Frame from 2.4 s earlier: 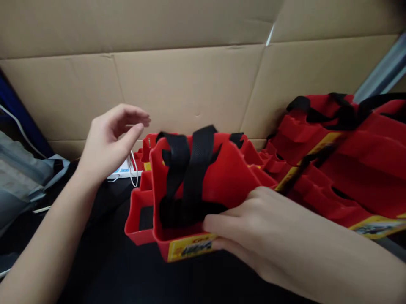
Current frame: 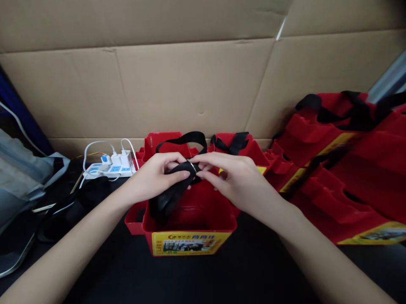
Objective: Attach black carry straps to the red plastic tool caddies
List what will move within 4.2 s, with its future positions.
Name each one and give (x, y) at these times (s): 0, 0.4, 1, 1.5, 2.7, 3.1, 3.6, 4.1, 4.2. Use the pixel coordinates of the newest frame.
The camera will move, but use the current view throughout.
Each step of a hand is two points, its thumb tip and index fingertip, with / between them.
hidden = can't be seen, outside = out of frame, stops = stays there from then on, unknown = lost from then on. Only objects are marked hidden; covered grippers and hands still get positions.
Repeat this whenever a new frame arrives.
black carry strap: (184, 169) (182, 173) (184, 175) (190, 167) (193, 178) (192, 170) (183, 172) (177, 174) (202, 204)
left hand: (192, 174)/(191, 173) (193, 177)/(202, 170) (180, 179)/(190, 173) (172, 177)/(184, 179) (181, 179)/(192, 173) (180, 165)/(179, 159) (117, 133)/(124, 132) (166, 166)/(159, 172) (163, 163)/(155, 170)
right hand: (203, 170)/(192, 165) (198, 179)/(191, 166) (200, 174)/(188, 165) (212, 155)/(217, 148) (204, 174)/(192, 163) (205, 174)/(198, 164) (245, 142)/(247, 141) (179, 193)/(180, 194) (236, 231)/(235, 226)

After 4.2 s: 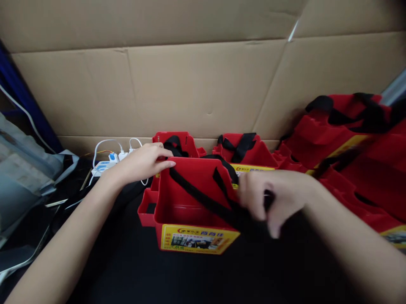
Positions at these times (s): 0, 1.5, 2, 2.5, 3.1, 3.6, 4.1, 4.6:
red plastic tool caddy: (195, 209) (206, 211) (204, 210) (205, 212) (199, 213) (199, 214) (197, 215) (196, 215)
black carry strap: (219, 203) (182, 206) (217, 192) (209, 211) (197, 218) (201, 217) (195, 195) (200, 197)
left hand: (174, 162)/(166, 168) (179, 166)/(165, 171) (179, 164)/(166, 170) (180, 164)/(170, 172) (177, 169)/(173, 174) (177, 169)/(174, 173) (175, 168)/(167, 173) (175, 168)/(166, 173)
right hand: (253, 229)/(250, 225) (189, 168)/(203, 186) (223, 194)/(217, 198) (207, 181)/(201, 171) (250, 191)/(238, 183) (231, 185)/(220, 168) (259, 191)/(247, 178) (287, 200)/(277, 202)

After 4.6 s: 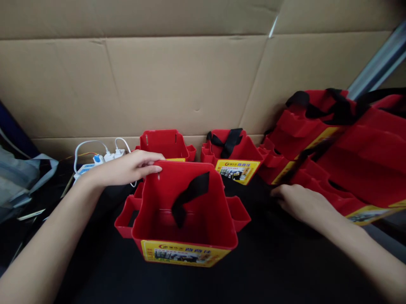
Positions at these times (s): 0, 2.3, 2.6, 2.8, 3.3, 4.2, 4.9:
red plastic tool caddy: (184, 215) (205, 217) (222, 159) (185, 106) (158, 123) (165, 129) (165, 129)
black carry strap: (192, 194) (74, 88) (74, 226) (74, 226) hidden hidden hidden
red plastic tool caddy: (232, 157) (232, 157) (232, 157) (232, 157) (232, 157) (217, 206) (198, 213)
black carry strap: (226, 141) (226, 141) (226, 141) (226, 141) (226, 141) (214, 177) (193, 176)
left hand: (162, 168)/(154, 173) (82, 67)/(86, 55) (85, 191)/(92, 178) (101, 170)/(105, 149) (143, 132)/(141, 122) (201, 189)/(212, 179) (178, 205)/(183, 217)
right hand: (271, 191)/(262, 194) (221, 246)/(225, 254) (252, 192)/(244, 188) (206, 134)/(205, 131) (172, 128)/(167, 118) (231, 224)/(213, 221) (214, 234)/(199, 241)

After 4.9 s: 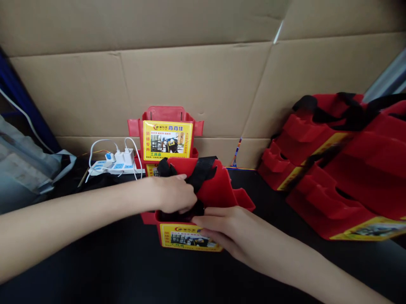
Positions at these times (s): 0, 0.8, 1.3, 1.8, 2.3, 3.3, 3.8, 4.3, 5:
red plastic tool caddy: (193, 207) (205, 203) stops
black carry strap: (193, 176) (192, 153) (202, 166) (203, 163) (204, 166) (206, 171) (202, 169) (222, 176) (205, 172)
left hand: (178, 201)/(182, 212) (170, 134)/(172, 126) (205, 179)/(206, 169) (200, 168)/(193, 161) (203, 174)/(207, 160) (195, 175)/(206, 167) (198, 179)/(204, 165) (192, 177)/(203, 166) (191, 167)/(189, 164)
right hand: (208, 228)/(194, 233) (204, 158)/(206, 182) (206, 174)/(207, 163) (207, 164)/(206, 163) (211, 168)/(206, 172) (219, 166)/(220, 168) (209, 173)/(207, 169) unknown

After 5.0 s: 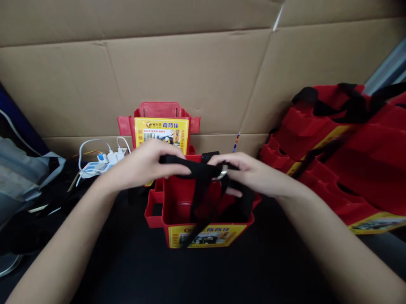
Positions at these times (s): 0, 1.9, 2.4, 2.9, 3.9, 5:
red plastic tool caddy: (204, 207) (200, 218) (203, 215) (205, 216) (200, 222) (196, 229)
black carry strap: (203, 176) (203, 186) (256, 176) (202, 200) (228, 201) (219, 199)
left hand: (187, 168)/(185, 164) (167, 167)/(163, 173) (168, 166)/(160, 171) (166, 164)/(161, 169) (166, 170)/(184, 172) (162, 174)/(180, 179)
right hand: (216, 169)/(210, 170) (197, 177)/(202, 183) (255, 149)/(244, 169) (183, 200)/(194, 203) (213, 167)/(215, 173) (240, 165)/(231, 164)

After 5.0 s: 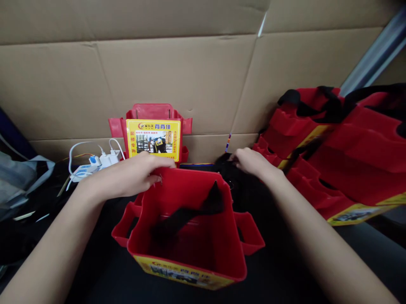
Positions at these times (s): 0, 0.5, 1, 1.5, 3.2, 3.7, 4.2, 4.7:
red plastic tool caddy: (187, 228) (185, 230) (194, 231) (228, 208) (217, 157) stops
black carry strap: (213, 198) (217, 199) hidden hidden (134, 188) (76, 194) stops
red plastic tool caddy: (363, 150) (363, 150) (363, 150) (363, 150) (363, 150) (281, 176) (230, 193) (195, 204)
black carry strap: (371, 92) (371, 92) (371, 92) (371, 92) (371, 92) (268, 142) (217, 167) (186, 182)
left hand: (154, 175)/(172, 180) (154, 177)/(172, 181) (155, 218)/(174, 181) (206, 239)/(203, 209) (128, 197)/(127, 188) (58, 217)/(65, 186) (95, 211)/(101, 187) (170, 179)/(182, 164)
right hand: (232, 164)/(223, 164) (222, 167)/(217, 166) unknown

